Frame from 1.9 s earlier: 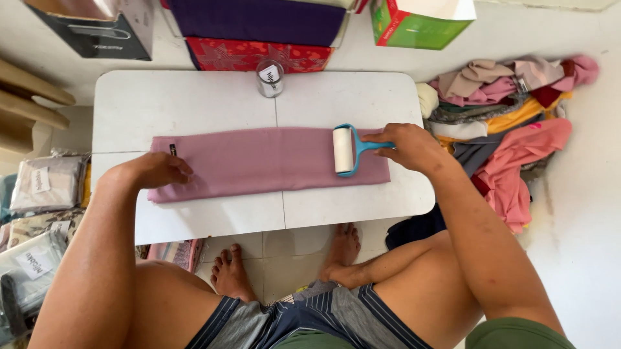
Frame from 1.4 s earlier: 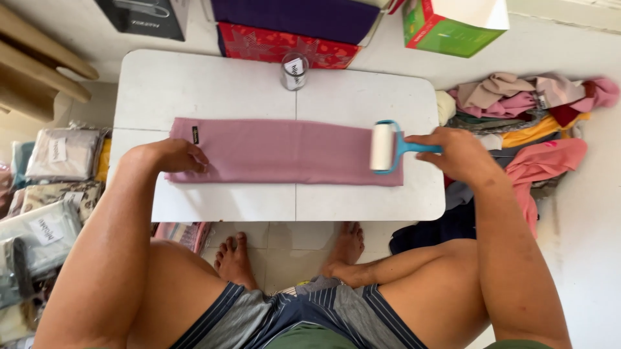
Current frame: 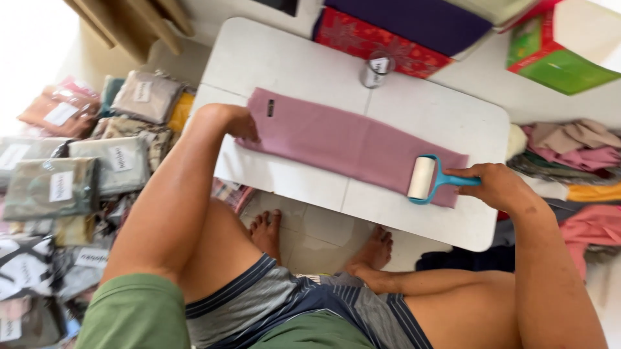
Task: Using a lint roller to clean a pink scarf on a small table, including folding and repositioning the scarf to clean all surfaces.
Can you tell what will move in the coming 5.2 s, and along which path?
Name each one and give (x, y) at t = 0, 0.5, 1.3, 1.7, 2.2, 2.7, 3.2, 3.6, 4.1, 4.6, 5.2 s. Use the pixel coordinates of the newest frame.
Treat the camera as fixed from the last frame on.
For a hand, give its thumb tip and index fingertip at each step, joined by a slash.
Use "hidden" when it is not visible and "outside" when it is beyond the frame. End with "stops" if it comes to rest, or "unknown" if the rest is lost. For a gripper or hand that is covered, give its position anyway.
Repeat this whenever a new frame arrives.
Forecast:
blue-handled lint roller: (437, 179) (304, 140) (264, 133) (328, 120) (279, 99) (323, 131) (473, 171) (478, 175) (470, 172) (494, 177) (439, 188)
left hand: (252, 143)/(247, 135) (263, 105)/(269, 95) (269, 106)/(270, 95) (265, 107)/(267, 93) (258, 102)/(261, 95) (267, 135)/(268, 128) (270, 131)/(259, 124) (270, 129)/(259, 121) (269, 129)/(260, 119) (266, 131)/(256, 123) (270, 137)/(261, 135)
right hand: (462, 195)/(450, 174) (322, 150)/(311, 134) (282, 141)/(273, 125) (344, 129)/(336, 113) (296, 107)/(288, 93) (344, 142)/(332, 126) (499, 186)/(487, 166) (499, 186)/(488, 167) (490, 184)/(479, 165) (516, 190)/(502, 170) (460, 203)/(448, 185)

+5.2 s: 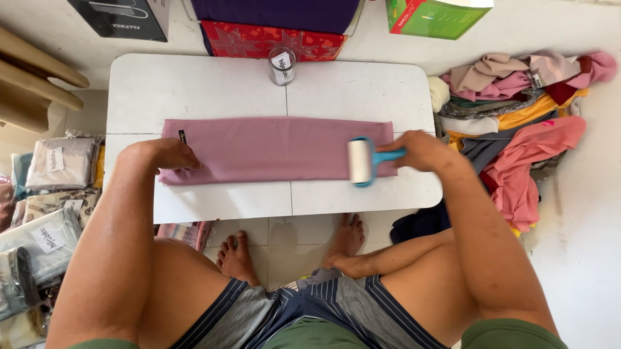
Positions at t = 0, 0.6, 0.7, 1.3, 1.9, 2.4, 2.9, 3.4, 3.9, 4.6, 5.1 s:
pink scarf: (278, 149) (278, 149) (278, 149) (278, 149) (278, 149) (278, 149) (278, 149) (278, 149) (293, 159) (299, 143) (300, 142)
blue-handled lint roller: (374, 159) (328, 149) (304, 153) (178, 166) (196, 134) (330, 62) (454, 43) (459, 3) stops
left hand: (198, 163)/(191, 164) (187, 147)/(182, 138) (193, 144)/(182, 135) (196, 130)/(187, 120) (184, 128)/(179, 126) (193, 139)/(192, 130) (221, 152)/(227, 120) (203, 156)/(207, 126) (192, 167)/(198, 148) (201, 172)/(208, 160) (267, 146)/(272, 128)
right hand: (396, 166)/(381, 153) (349, 154)/(337, 142) (324, 155)/(310, 146) (195, 167)/(188, 157) (213, 139)/(201, 126) (362, 87)/(356, 48) (462, 55)/(483, 30) (361, 145)/(356, 111) (396, 169)/(397, 162) (397, 179)/(386, 161) (384, 145)/(400, 133)

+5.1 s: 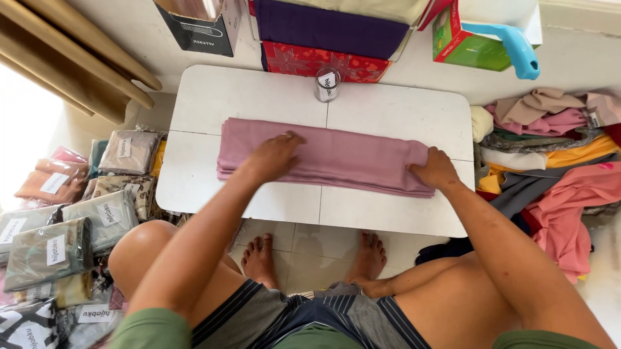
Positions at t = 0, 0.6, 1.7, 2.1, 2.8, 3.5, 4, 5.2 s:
pink scarf: (327, 158) (370, 173) (321, 167) (314, 175) stops
blue-handled lint roller: (501, 34) (501, 34) (501, 34) (501, 34) (501, 34) (343, 103) (334, 155) (285, 157)
left hand: (296, 159)/(302, 142) (381, 164)/(363, 137) (267, 157)/(266, 160) (298, 173)/(299, 156) (275, 175)/(281, 175) (266, 177)/(283, 154) (253, 173)/(262, 164) (253, 158)/(258, 150)
right hand: (411, 168)/(429, 157) (452, 141)/(473, 114) (344, 147)/(340, 115) (341, 186)/(325, 158) (468, 49)/(530, 28) (365, 121)/(362, 99) (349, 159)/(339, 147) (301, 162)/(289, 149)

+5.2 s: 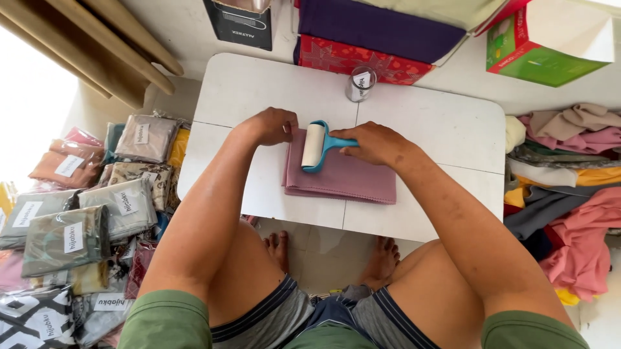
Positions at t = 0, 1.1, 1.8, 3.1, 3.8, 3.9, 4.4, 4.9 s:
blue-handled lint roller: (326, 144) (391, 155) (328, 165) (406, 179) (417, 154) (405, 149) (312, 138) (330, 144)
left hand: (288, 141)/(294, 133) (287, 176)/(294, 143) (288, 153)/(296, 141) (291, 171)/(308, 139) (296, 157)/(300, 137) (295, 153)/(296, 135) (285, 139)/(289, 130) (291, 149)/(292, 141)
right hand: (345, 153)/(332, 136) (407, 167)/(397, 149) (342, 172)/(330, 157) (428, 188)/(413, 173) (436, 162)/(427, 146) (424, 156)/(413, 142) (328, 145)/(315, 131) (349, 152)/(336, 137)

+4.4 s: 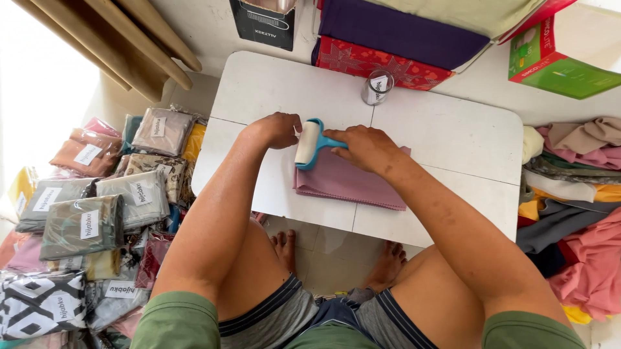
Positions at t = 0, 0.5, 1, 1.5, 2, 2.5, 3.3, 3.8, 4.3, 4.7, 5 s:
pink scarf: (350, 174) (350, 174) (350, 174) (350, 174) (350, 174) (350, 174) (350, 174) (360, 183) (382, 132) (368, 164) (367, 174)
blue-handled lint roller: (320, 142) (338, 149) (422, 159) (324, 174) (349, 179) (435, 177) (583, 62) stops
left hand: (293, 141)/(297, 132) (299, 152)/(299, 143) (299, 157)/(302, 147) (290, 137)/(299, 138) (292, 153)/(299, 154) (293, 144)/(292, 141) (329, 165)/(339, 139) (340, 174)/(357, 162) (326, 133)/(338, 119) (317, 188)/(330, 179) (315, 169)/(336, 152)
right hand: (337, 149)/(324, 135) (358, 158)/(345, 141) (448, 175)/(435, 157) (340, 183)/(328, 167) (371, 190)/(357, 173) (462, 190)/(453, 175) (580, 92)/outside (392, 188)/(381, 163) (435, 158)/(430, 141) (413, 210)/(399, 194) (405, 193)/(399, 165)

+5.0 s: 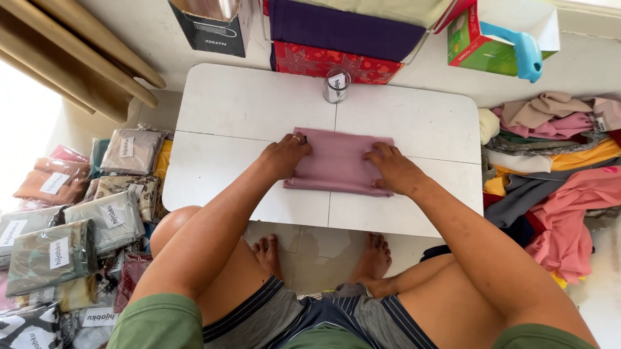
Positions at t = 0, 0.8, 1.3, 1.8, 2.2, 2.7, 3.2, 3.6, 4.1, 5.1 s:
blue-handled lint roller: (512, 37) (511, 68) (396, 125) (333, 148) (312, 145) (320, 147) (311, 145) (394, 149) (377, 152) (377, 165)
left hand: (289, 171)/(308, 153) (314, 172)/(325, 159) (296, 169)/(309, 168) (283, 172)/(291, 168) (279, 163)/(286, 162) (276, 162)/(284, 163) (282, 160)/(284, 159) (288, 178)/(294, 160) (289, 179)/(300, 158) (291, 182)/(297, 152)
right hand: (376, 184)/(368, 158) (512, 76)/(553, 46) (425, 139)/(419, 116) (345, 152)/(336, 140) (324, 148)/(314, 137) (333, 148)/(323, 138) (326, 150)/(315, 136) (410, 157)/(403, 143) (391, 158)/(382, 145) (394, 170)/(403, 165)

